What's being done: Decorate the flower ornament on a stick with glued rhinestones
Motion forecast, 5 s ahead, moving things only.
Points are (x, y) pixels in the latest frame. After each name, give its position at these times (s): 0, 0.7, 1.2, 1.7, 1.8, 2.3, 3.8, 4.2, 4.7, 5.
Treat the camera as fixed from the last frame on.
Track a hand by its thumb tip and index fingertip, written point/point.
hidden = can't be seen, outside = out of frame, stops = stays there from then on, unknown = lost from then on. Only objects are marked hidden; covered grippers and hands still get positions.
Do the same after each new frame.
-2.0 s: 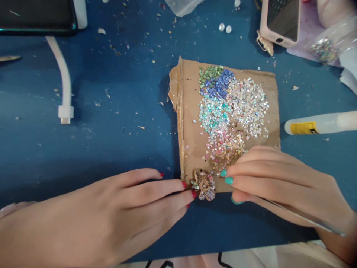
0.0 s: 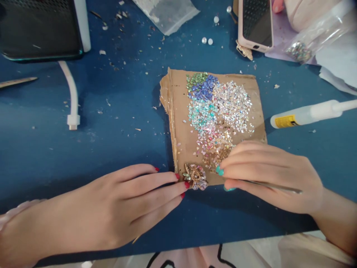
long metal tweezers: (259, 183) (260, 182) (259, 182) (259, 187) (259, 189) (259, 185) (257, 191) stops
right hand: (227, 181)/(226, 180) (228, 173)/(223, 179) (228, 172)/(222, 179) (225, 180)/(222, 180) (227, 181)/(223, 179) (226, 179)/(223, 178) (222, 181)/(223, 181) (222, 181)/(222, 181) (224, 180)/(222, 181) (221, 182)/(220, 181)

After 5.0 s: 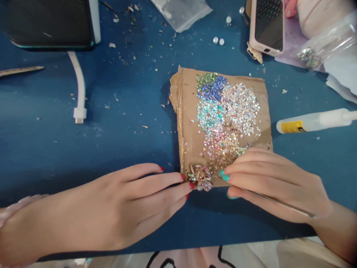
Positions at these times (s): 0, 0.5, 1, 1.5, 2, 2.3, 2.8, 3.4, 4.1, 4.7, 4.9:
long metal tweezers: (266, 197) (266, 198) (265, 200) (266, 201) (280, 201) (260, 193) (249, 190) (249, 191) (247, 191) (254, 194) (270, 200)
right hand: (229, 184)/(227, 184) (231, 187)/(229, 184) (228, 188)/(227, 185) (228, 189)/(227, 186) (236, 187)/(232, 186) (216, 184)/(215, 182) (211, 178)/(210, 179) (214, 181)/(210, 181) (216, 183)/(212, 184) (213, 181)/(212, 180) (225, 188)/(223, 187)

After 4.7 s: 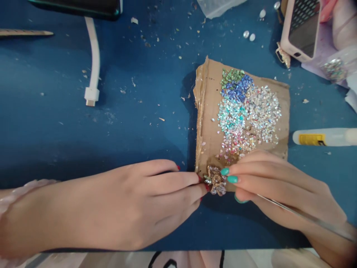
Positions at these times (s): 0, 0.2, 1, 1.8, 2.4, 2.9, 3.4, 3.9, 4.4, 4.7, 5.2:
rhinestone flower ornament on a gold stick: (215, 181) (216, 181) (220, 189) (234, 207) (226, 231) (208, 221) (210, 203) (205, 183) (204, 179) stops
long metal tweezers: (287, 208) (310, 218) hidden (323, 244) (279, 233) (305, 231) (300, 172) (296, 173) (294, 179) (295, 180) (295, 181)
left hand: (175, 220)/(195, 204) (177, 218)/(199, 202) (184, 203)/(167, 209) (182, 229)/(169, 240) (199, 256)/(195, 258) (202, 243)/(205, 239) (200, 220)/(209, 231) (192, 207)/(203, 222) (199, 198)/(200, 215) stops
right hand: (235, 187)/(233, 186) (250, 196)/(250, 196) unknown

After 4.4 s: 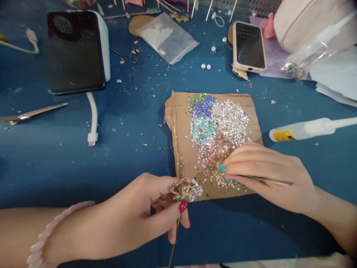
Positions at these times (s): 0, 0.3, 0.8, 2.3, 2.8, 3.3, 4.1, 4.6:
rhinestone flower ornament on a gold stick: (186, 191) (187, 190) (187, 189) (187, 189) (190, 191) (191, 194) stops
long metal tweezers: (254, 178) (255, 179) (256, 180) (262, 200) (272, 220) (270, 230) (269, 234) (267, 234)
right hand: (229, 176)/(226, 177) (230, 177)/(228, 177) (232, 178)/(227, 180) (237, 192)/(224, 194) (232, 205)/(222, 209) (238, 209)/(216, 210) (237, 215)/(216, 215) (235, 214)/(216, 214)

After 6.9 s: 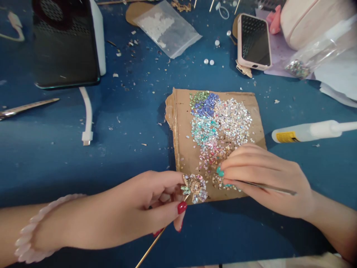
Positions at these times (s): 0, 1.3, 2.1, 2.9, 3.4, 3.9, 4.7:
long metal tweezers: (255, 185) (252, 168) (253, 170) (250, 175) stops
left hand: (186, 210)/(192, 212) (185, 212)/(193, 209) (184, 216)/(187, 211) (186, 210)/(188, 212) (186, 213)/(187, 214) stops
right hand: (226, 178)/(225, 183) (223, 164)/(220, 168) (227, 166)/(223, 170) (225, 170)/(221, 174) (224, 170)/(219, 175) stops

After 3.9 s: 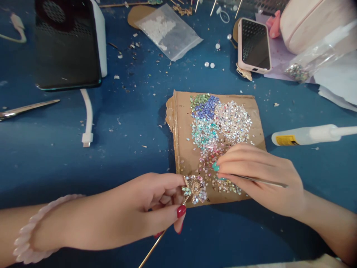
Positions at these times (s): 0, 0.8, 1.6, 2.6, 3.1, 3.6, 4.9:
rhinestone flower ornament on a gold stick: (195, 190) (194, 190) (193, 192) (192, 196) stops
long metal tweezers: (250, 178) (249, 179) (275, 194) (269, 210) (267, 213) (264, 218) (260, 228)
left hand: (186, 215)/(186, 217) (189, 212)/(185, 218) (189, 204)/(184, 220) (190, 198)/(192, 215) (190, 198)/(186, 217) (190, 204)/(190, 217) (187, 205)/(175, 223)
right hand: (222, 173)/(219, 177) (222, 174)/(218, 178) (234, 183)/(227, 186) (229, 195)/(217, 199) (224, 196)/(215, 202) (234, 203)/(215, 207) (233, 207)/(210, 209)

